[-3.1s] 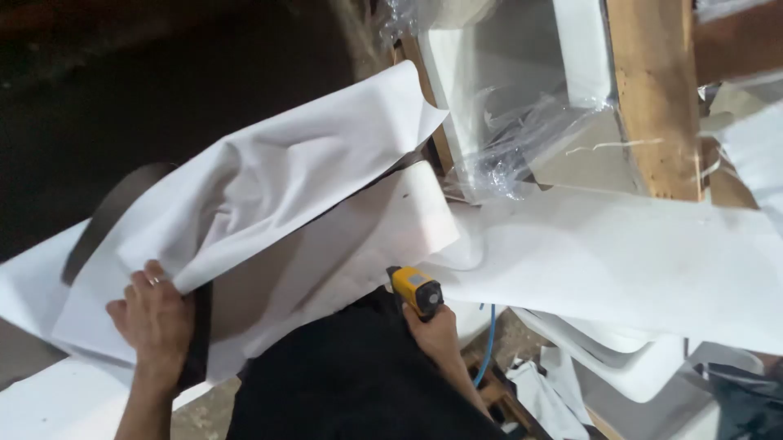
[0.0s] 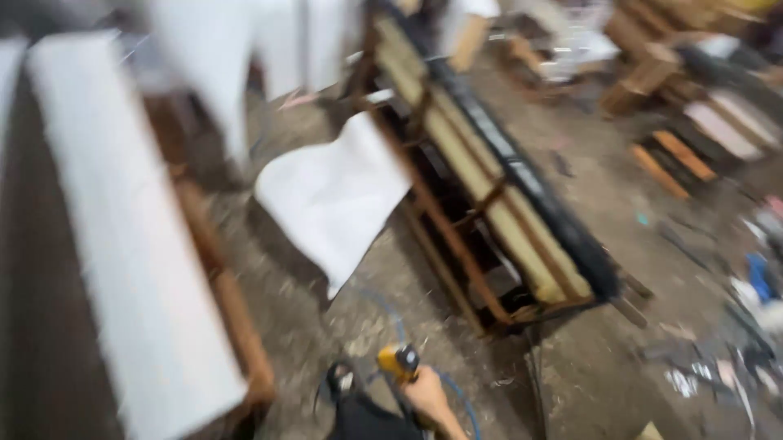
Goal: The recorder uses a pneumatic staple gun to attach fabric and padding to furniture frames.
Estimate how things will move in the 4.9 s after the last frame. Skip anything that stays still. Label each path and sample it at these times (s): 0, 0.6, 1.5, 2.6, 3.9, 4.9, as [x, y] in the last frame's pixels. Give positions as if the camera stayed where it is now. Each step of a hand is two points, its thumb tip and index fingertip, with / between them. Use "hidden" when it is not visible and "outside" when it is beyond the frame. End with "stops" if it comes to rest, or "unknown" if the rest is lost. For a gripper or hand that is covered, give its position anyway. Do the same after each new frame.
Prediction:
yellow pneumatic staple gun: [396, 363] [349, 403] [283, 385] [215, 419] outside [389, 254]
brown upholstery fabric with white backing: [24, 208] [28, 375] [30, 369] [95, 401] [126, 381] [69, 375]
left hand: [102, 403]/[103, 400] outside outside outside outside outside
right hand: [400, 384]/[402, 379] [350, 424]/[362, 419] [276, 404]/[283, 401] outside/[222, 426] outside [388, 270]/[389, 262]

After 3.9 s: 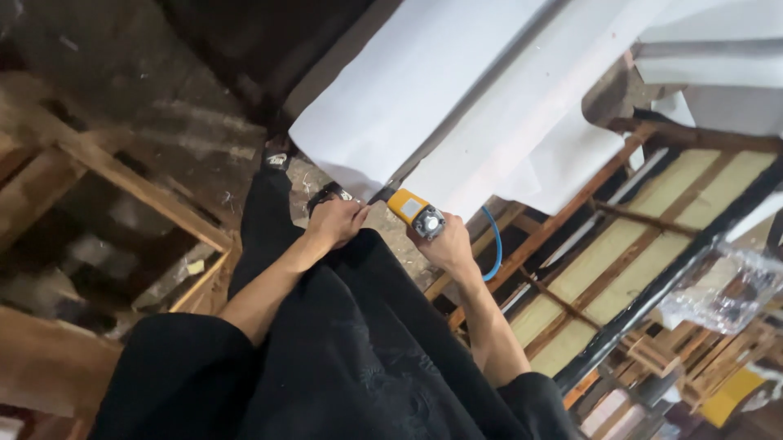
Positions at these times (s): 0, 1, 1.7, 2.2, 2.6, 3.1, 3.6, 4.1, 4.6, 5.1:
yellow pneumatic staple gun: [412, 211] [543, 275] [641, 208] outside outside outside outside outside outside outside
brown upholstery fabric with white backing: [404, 92] outside outside stops
left hand: [368, 212]/[357, 217] [253, 83]/[235, 77] outside outside outside outside outside outside outside outside
right hand: [409, 228]/[418, 218] [531, 280]/[534, 275] [633, 212]/[629, 215] outside outside outside outside outside outside outside

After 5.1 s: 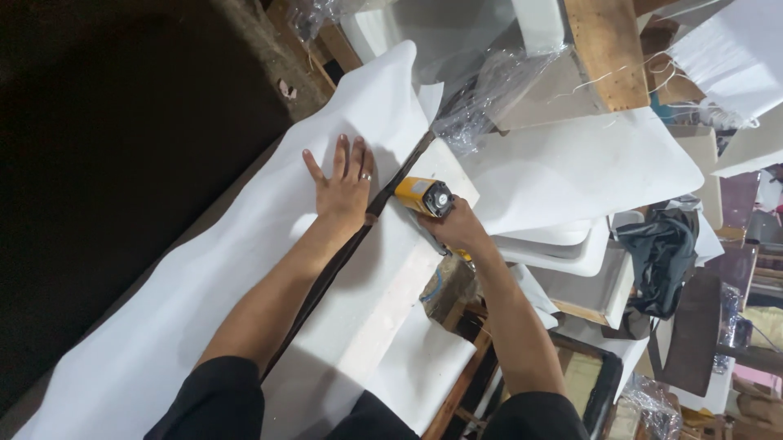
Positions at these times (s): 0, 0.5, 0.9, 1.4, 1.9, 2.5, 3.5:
yellow pneumatic staple gun: [422, 197] [413, 210] [402, 228] [387, 251] [373, 277] [371, 312] outside
left hand: [371, 225]/[366, 148] [359, 242]/[353, 164] [349, 253]/[340, 176] [328, 286]/[321, 206] [316, 305]/[307, 224] [306, 319]/[292, 237] outside
right hand: [420, 219]/[422, 198] [412, 233]/[415, 214] [404, 251]/[408, 234] [388, 279]/[397, 259] [372, 303]/[375, 278] [369, 340]/[378, 311] outside

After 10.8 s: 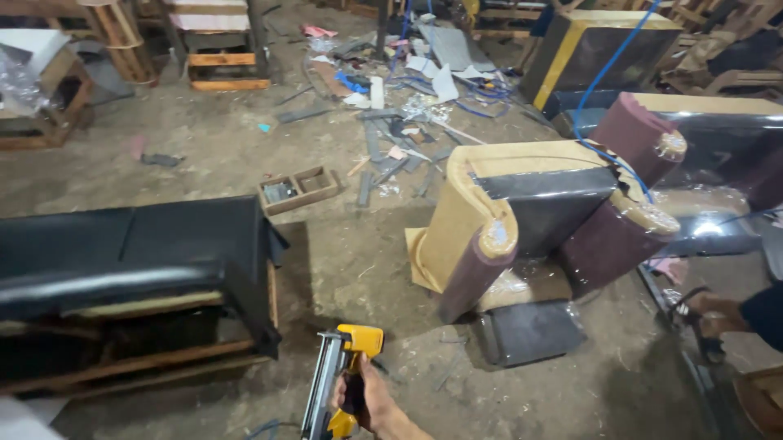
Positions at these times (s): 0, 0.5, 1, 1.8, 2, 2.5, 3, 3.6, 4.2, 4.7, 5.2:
yellow pneumatic staple gun: [346, 361] outside outside outside outside outside hidden hidden hidden hidden hidden
right hand: [365, 356]/[344, 376] [248, 439]/outside outside outside outside outside unknown

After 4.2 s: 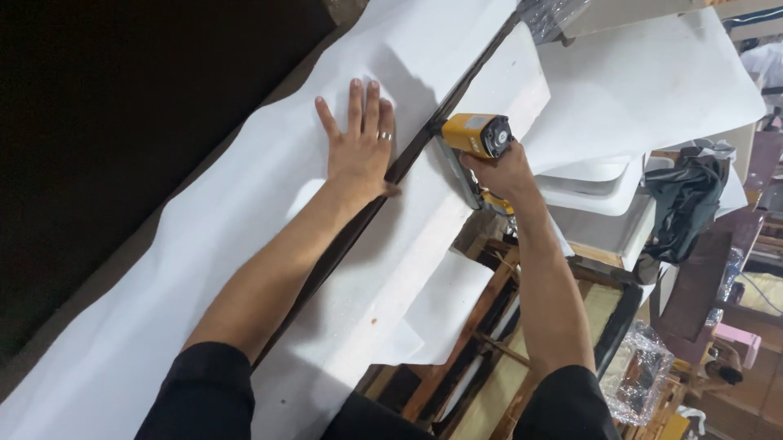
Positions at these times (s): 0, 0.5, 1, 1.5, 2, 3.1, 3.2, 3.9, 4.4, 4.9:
yellow pneumatic staple gun: [475, 136] [466, 144] [455, 160] [447, 173] [437, 192] [407, 240] [407, 244] [386, 279] [369, 304] [357, 329]
left hand: [395, 195]/[382, 98] [388, 200]/[383, 108] [379, 205]/[379, 121] [371, 215]/[373, 133] [356, 209]/[364, 143] [332, 264]/[336, 188] [332, 264]/[335, 189] [314, 287]/[315, 217] [288, 327]/[291, 251] [261, 361]/[260, 285]
right hand: [465, 156]/[471, 139] [458, 168]/[466, 147] [451, 184]/[458, 168] [441, 198]/[448, 178] [432, 216]/[436, 195] [404, 267]/[407, 244] [402, 272]/[405, 249] [384, 305]/[385, 277] [365, 336]/[371, 315] [349, 362]/[354, 338]

